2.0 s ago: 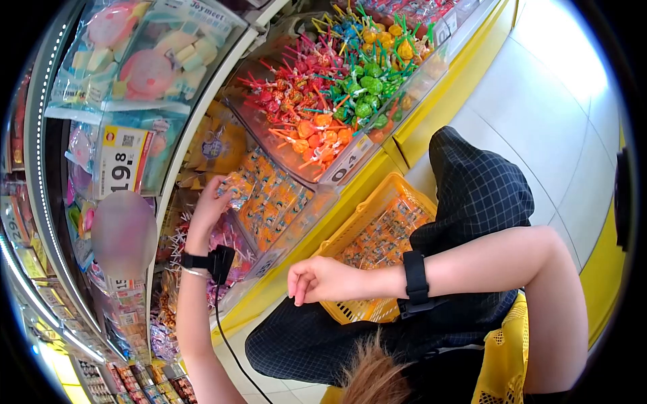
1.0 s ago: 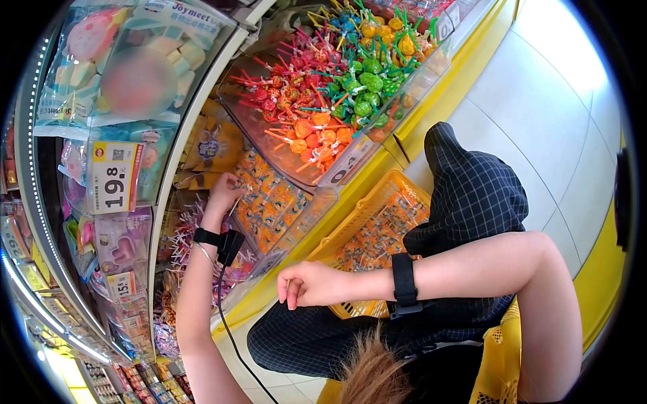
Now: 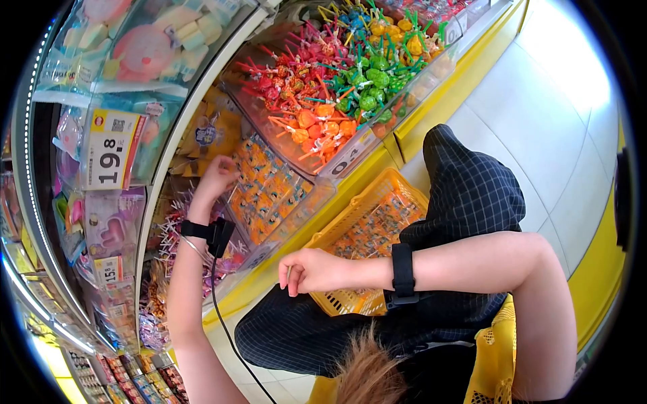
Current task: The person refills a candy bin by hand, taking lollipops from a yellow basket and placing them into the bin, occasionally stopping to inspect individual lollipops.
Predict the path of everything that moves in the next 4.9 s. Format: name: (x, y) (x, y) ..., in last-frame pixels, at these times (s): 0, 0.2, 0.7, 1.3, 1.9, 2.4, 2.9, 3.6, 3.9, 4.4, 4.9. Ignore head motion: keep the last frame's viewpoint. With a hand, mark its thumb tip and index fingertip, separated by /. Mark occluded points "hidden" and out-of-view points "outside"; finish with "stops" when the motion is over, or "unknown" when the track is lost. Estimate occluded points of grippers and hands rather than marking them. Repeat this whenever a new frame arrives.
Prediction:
lollipop in orange cartoon wrapper: hidden hidden hidden hidden hidden hidden hidden (303, 286) (311, 293) (301, 280) (299, 266)
left hand: (238, 168)/(230, 158) (228, 166)/(228, 159) (317, 281)/(322, 279) (339, 273)/(340, 271) (338, 266)/(337, 262) (341, 275)/(342, 263) (346, 276)/(344, 269) (309, 286)/(296, 278) (320, 295)/(301, 276) (308, 286)/(289, 271) (300, 275)/(302, 257)
right hand: (299, 284)/(288, 281) (308, 272)/(300, 273) (311, 265)/(311, 262) (331, 251)/(333, 249) (327, 259)/(329, 259) (325, 257)/(325, 257) (326, 261)/(327, 261) (323, 285)/(315, 277) (323, 290)/(315, 281) (311, 280)/(312, 275) (311, 262)/(311, 262)

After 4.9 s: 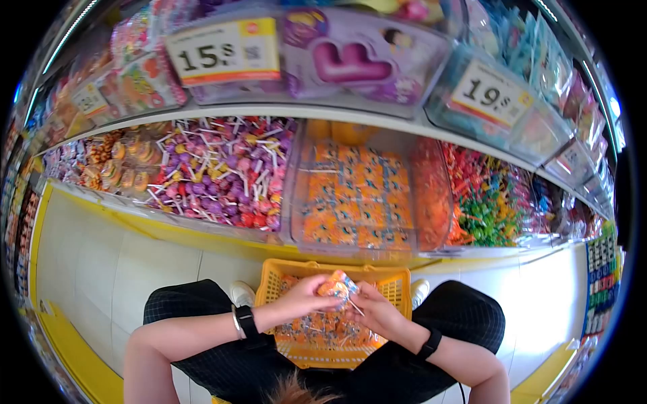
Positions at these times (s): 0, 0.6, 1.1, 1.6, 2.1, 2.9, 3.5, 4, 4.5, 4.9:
lollipop in orange cartoon wrapper: (339, 288) (332, 299) (350, 288) (343, 296) (334, 303) (337, 292) (338, 296) (338, 295) (337, 294) (345, 297)
left hand: (340, 297)/(344, 282) (332, 305)/(333, 288) (340, 296)/(333, 288) (332, 300)/(328, 294) (312, 290)/(312, 293) (324, 297)/(332, 296) (334, 308)/(321, 309) (338, 307)/(325, 307) (336, 303)/(328, 303) (340, 305)/(331, 307)
right hand: (355, 293)/(352, 293) (332, 310)/(340, 300) (346, 299)/(346, 291) (340, 301)/(343, 292) (331, 307)/(334, 297) (342, 288)/(338, 282) (336, 303)/(334, 290) (337, 304)/(337, 290) (335, 305)/(336, 293) (336, 310)/(332, 300)

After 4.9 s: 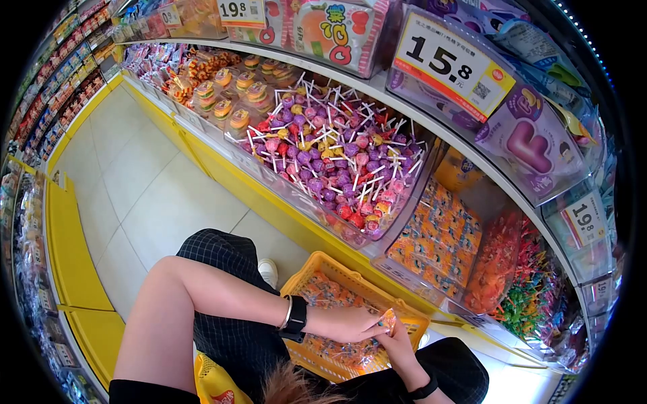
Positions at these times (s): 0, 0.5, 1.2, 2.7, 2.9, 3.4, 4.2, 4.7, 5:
left hand: (384, 328)/(370, 325) (376, 316)/(379, 313) (380, 311)/(382, 309) (378, 325)/(377, 318) (377, 322)/(376, 318) (373, 316)/(372, 312) (372, 314)/(374, 307) (371, 312)/(378, 303) (387, 312)/(386, 304)
right hand: (373, 330)/(373, 319) (373, 328)/(374, 315) (383, 318)/(384, 311) (368, 329)/(369, 324) (368, 329)/(370, 323) (372, 324)/(372, 317) (378, 320)/(378, 315) (391, 314)/(395, 313) (410, 319)/(417, 321)

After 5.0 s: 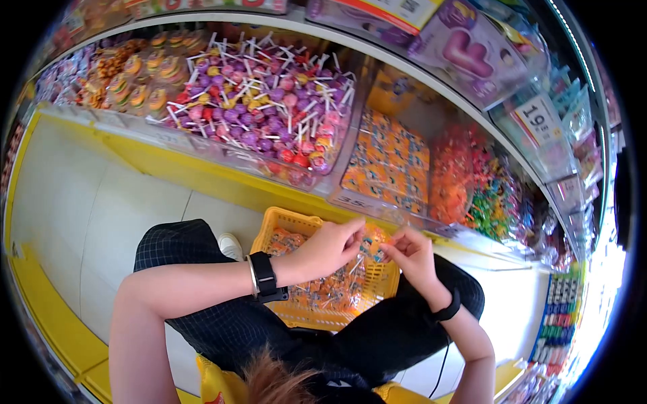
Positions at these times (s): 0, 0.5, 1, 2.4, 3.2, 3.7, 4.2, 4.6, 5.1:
lollipop in orange cartoon wrapper: (373, 245) (436, 141) (378, 123) (366, 128) stops
lollipop in orange cartoon wrapper: hidden hidden hidden hidden hidden hidden (312, 256) (336, 254) (372, 249)
left hand: (360, 240)/(356, 233) (364, 259)/(364, 251) (385, 264)/(386, 255) (357, 269)/(358, 266) (313, 269)/(311, 265) (298, 267)/(297, 254) (314, 255)/(308, 247) (340, 258)/(335, 251) (370, 243)/(366, 239)
right hand: (385, 241)/(392, 241) (446, 146)/(449, 147) (383, 120)/(387, 120) (426, 203)/(421, 213) (318, 264)/(316, 266) (307, 272)/(306, 270) (318, 264)/(319, 246) (333, 269)/(331, 254) (376, 254)/(380, 250)

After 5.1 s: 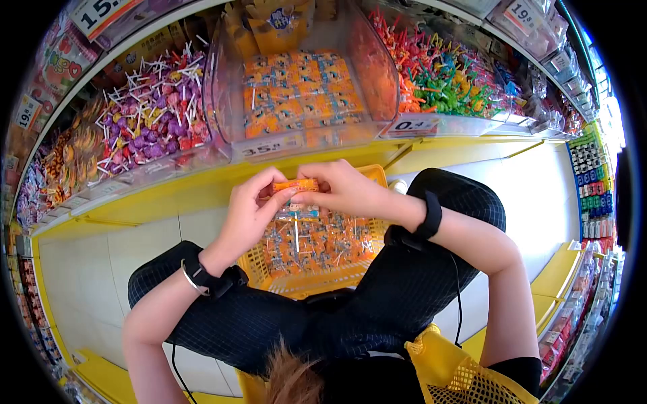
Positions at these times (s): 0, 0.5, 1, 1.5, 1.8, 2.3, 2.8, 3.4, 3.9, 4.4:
lollipop in orange cartoon wrapper: (296, 196) (304, 211) (279, 185) (276, 192) (273, 184) (273, 187) (287, 195) (285, 159) (281, 84) (271, 96)
left hand: (291, 191)/(286, 188) (297, 199)/(293, 192) (258, 167)/(252, 175) (251, 170)/(248, 178) (251, 162)/(249, 170) (254, 162)/(254, 160) (264, 183)/(263, 175) (244, 179)/(236, 164) (258, 206)/(255, 196) (276, 209)/(275, 199)
right hand: (298, 200)/(310, 193) (306, 195)/(314, 177) (303, 187)/(308, 203) (294, 193)/(294, 217) (298, 182)/(300, 206) (297, 191)/(302, 210) (294, 194)/(294, 187) (287, 145)/(288, 133) (293, 79)/(290, 75) (275, 92)/(274, 94)

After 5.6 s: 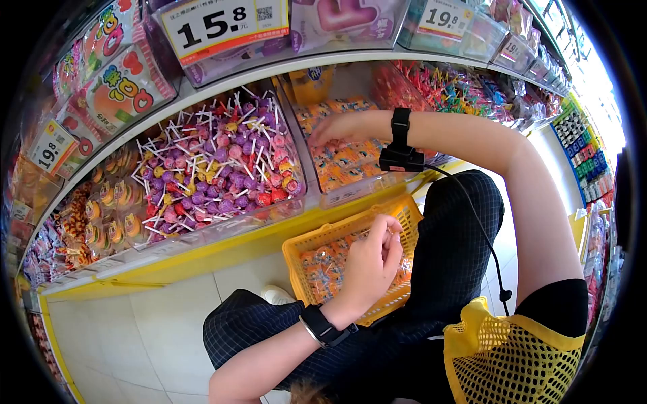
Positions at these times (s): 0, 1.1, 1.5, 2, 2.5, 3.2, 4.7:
left hand: (397, 234)/(397, 229) (361, 267)/(362, 260) (339, 254)/(340, 247) (338, 277)/(331, 262) (339, 284)/(336, 280) (351, 274)/(344, 267) (395, 214)/(390, 212)
right hand: (316, 143)/(313, 147) (374, 280)/(371, 288) (361, 253)/(360, 263) (365, 265)/(363, 258) (366, 277)/(363, 273) (373, 261)/(373, 260) (402, 208)/(389, 191)

